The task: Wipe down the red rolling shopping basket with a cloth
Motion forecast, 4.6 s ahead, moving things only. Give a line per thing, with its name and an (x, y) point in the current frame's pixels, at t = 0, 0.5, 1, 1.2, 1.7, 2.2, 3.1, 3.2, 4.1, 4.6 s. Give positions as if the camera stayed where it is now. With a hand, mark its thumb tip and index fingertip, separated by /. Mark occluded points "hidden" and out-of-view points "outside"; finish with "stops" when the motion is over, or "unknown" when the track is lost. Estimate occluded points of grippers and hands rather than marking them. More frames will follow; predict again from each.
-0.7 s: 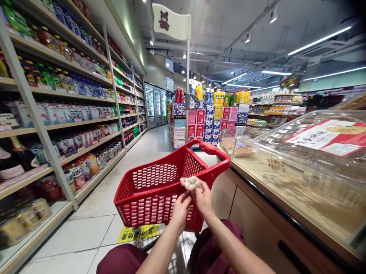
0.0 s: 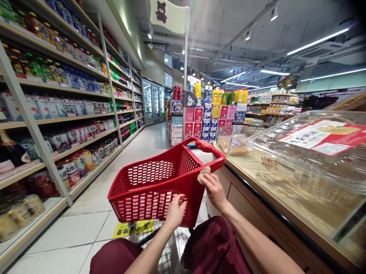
small white cloth: (204, 174) (204, 177) (205, 179) (205, 172) (182, 192) (133, 186) (144, 200) (145, 197) (183, 184) (196, 182)
left hand: (185, 202)/(186, 196) (197, 196)/(201, 196) (176, 203)/(178, 192) (175, 205)/(179, 193) (160, 212)/(167, 199) (113, 222)/(114, 208) (121, 219)/(122, 202) (124, 218)/(126, 201) (148, 207)/(151, 191) (159, 204)/(163, 188)
right hand: (208, 182)/(200, 177) (201, 201)/(193, 192) (206, 190)/(196, 185) (205, 186)/(195, 182) (181, 201)/(173, 199) (132, 213)/(123, 210) (140, 211)/(134, 208) (142, 213)/(135, 209) (185, 197)/(177, 191) (198, 193)/(190, 186)

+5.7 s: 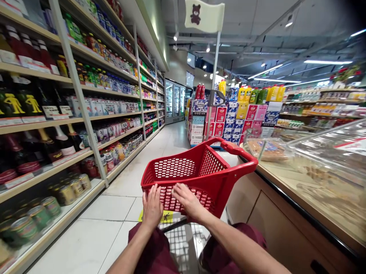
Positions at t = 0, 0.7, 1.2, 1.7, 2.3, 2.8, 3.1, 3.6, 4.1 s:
small white cloth: (176, 189) (152, 190) (188, 173) (238, 158) (225, 164) (244, 157) (216, 167) (234, 160) (215, 166)
left hand: (158, 203)/(161, 188) (139, 205)/(140, 190) (157, 196)/(157, 182) (180, 196)/(183, 179) (185, 194)/(188, 178) (184, 194)/(188, 178) (184, 195)/(188, 178) (186, 195)/(188, 178) (177, 194)/(178, 178)
right hand: (180, 204)/(173, 199) (153, 206)/(148, 202) (187, 181)/(183, 176) (225, 171)/(219, 165) (232, 168)/(224, 165) (236, 166)/(229, 162) (222, 174)/(214, 170) (225, 171)/(218, 164) (209, 175)/(204, 169)

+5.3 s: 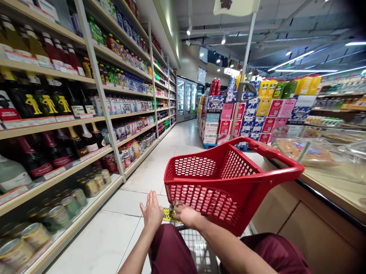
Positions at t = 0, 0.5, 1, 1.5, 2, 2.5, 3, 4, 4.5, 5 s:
red rolling shopping basket: (220, 186) (220, 186) (226, 179) (228, 178) (229, 178) (229, 179) (228, 179) (226, 177) (225, 172) (224, 171)
small white cloth: (177, 207) (184, 183) (198, 183) (214, 185) (241, 189) (262, 196) (273, 161) (238, 166) (230, 168) (221, 170)
left hand: (156, 207)/(154, 192) (165, 201)/(164, 186) (184, 196)/(184, 180) (199, 199)/(202, 183) (214, 202)/(218, 186) (217, 198)/(222, 182) (206, 192)/(208, 175) (200, 193)/(198, 176) (192, 196)/(191, 181) (195, 200)/(194, 182)
right hand: (172, 210)/(171, 209) (185, 198)/(180, 194) (200, 198)/(195, 193) (218, 203)/(212, 199) (246, 203)/(236, 196) (276, 206)/(264, 197) (275, 169)/(264, 162) (242, 171)/(234, 167) unknown

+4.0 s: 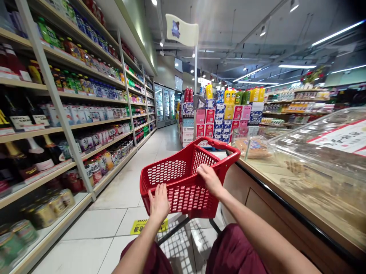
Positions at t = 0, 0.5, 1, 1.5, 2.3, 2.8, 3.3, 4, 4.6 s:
red rolling shopping basket: (185, 181) (184, 177) (183, 176) (188, 175) (189, 175) (192, 174) (197, 176) stops
small white cloth: (201, 169) (194, 172) (186, 175) (176, 180) (173, 188) (191, 188) (209, 192) (205, 191) (203, 190)
left hand: (167, 200)/(167, 184) (160, 205)/(160, 190) (163, 208)/(163, 190) (164, 210)/(166, 191) (161, 212)/(165, 194) (166, 203)/(171, 190) (171, 205)/(177, 191) (176, 208)/(183, 192) (177, 211)/(184, 193)

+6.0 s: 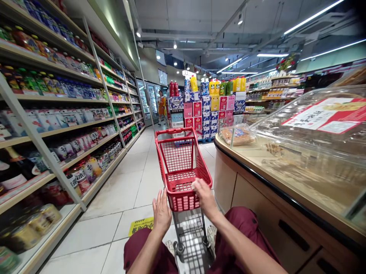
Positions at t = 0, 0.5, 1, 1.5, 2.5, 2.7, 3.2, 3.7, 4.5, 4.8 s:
small white cloth: (195, 185) (173, 200) (182, 204) (180, 209) (191, 212) (186, 191) (200, 200) (207, 189) (197, 195) (181, 200)
left hand: (163, 208)/(165, 188) (166, 216)/(166, 198) (184, 215)/(181, 210) (181, 215)/(180, 211) (172, 208)/(172, 207) (179, 213)/(181, 208) (185, 217)/(191, 207) (192, 219)/(200, 205) (174, 219)/(180, 201) (165, 221)/(168, 201)
right hand: (194, 190)/(189, 181) (181, 207)/(172, 201) (188, 213)/(181, 201) (184, 217)/(179, 205) (183, 219)/(181, 218) (189, 210)/(183, 205) (199, 208)/(193, 203) (210, 201)/(203, 197) (200, 205)/(192, 199) (178, 210)/(174, 205)

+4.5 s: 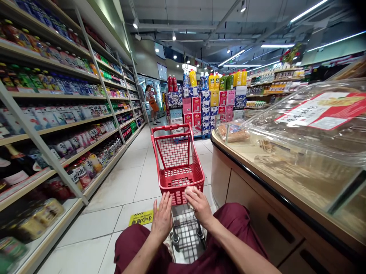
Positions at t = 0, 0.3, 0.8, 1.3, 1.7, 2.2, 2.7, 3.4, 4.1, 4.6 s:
small white cloth: (189, 191) (173, 196) (168, 196) (180, 181) (193, 185) (202, 181) (193, 182) (195, 181) (198, 181) (180, 184)
left hand: (166, 214)/(172, 197) (157, 215)/(161, 196) (155, 212)/(156, 194) (164, 208)/(167, 191) (173, 203)/(177, 187) (171, 202)/(175, 186) (163, 203)/(166, 187) (161, 201)/(166, 186) (162, 203)/(166, 187) (160, 205)/(164, 187)
right hand: (192, 200)/(184, 195) (170, 205)/(166, 201) (165, 207)/(162, 205) (180, 200)/(174, 195) (193, 197)/(186, 193) (204, 194)/(197, 188) (191, 185)/(186, 178) (196, 184)/(188, 177) (196, 184)/(189, 177) (189, 189)/(180, 182)

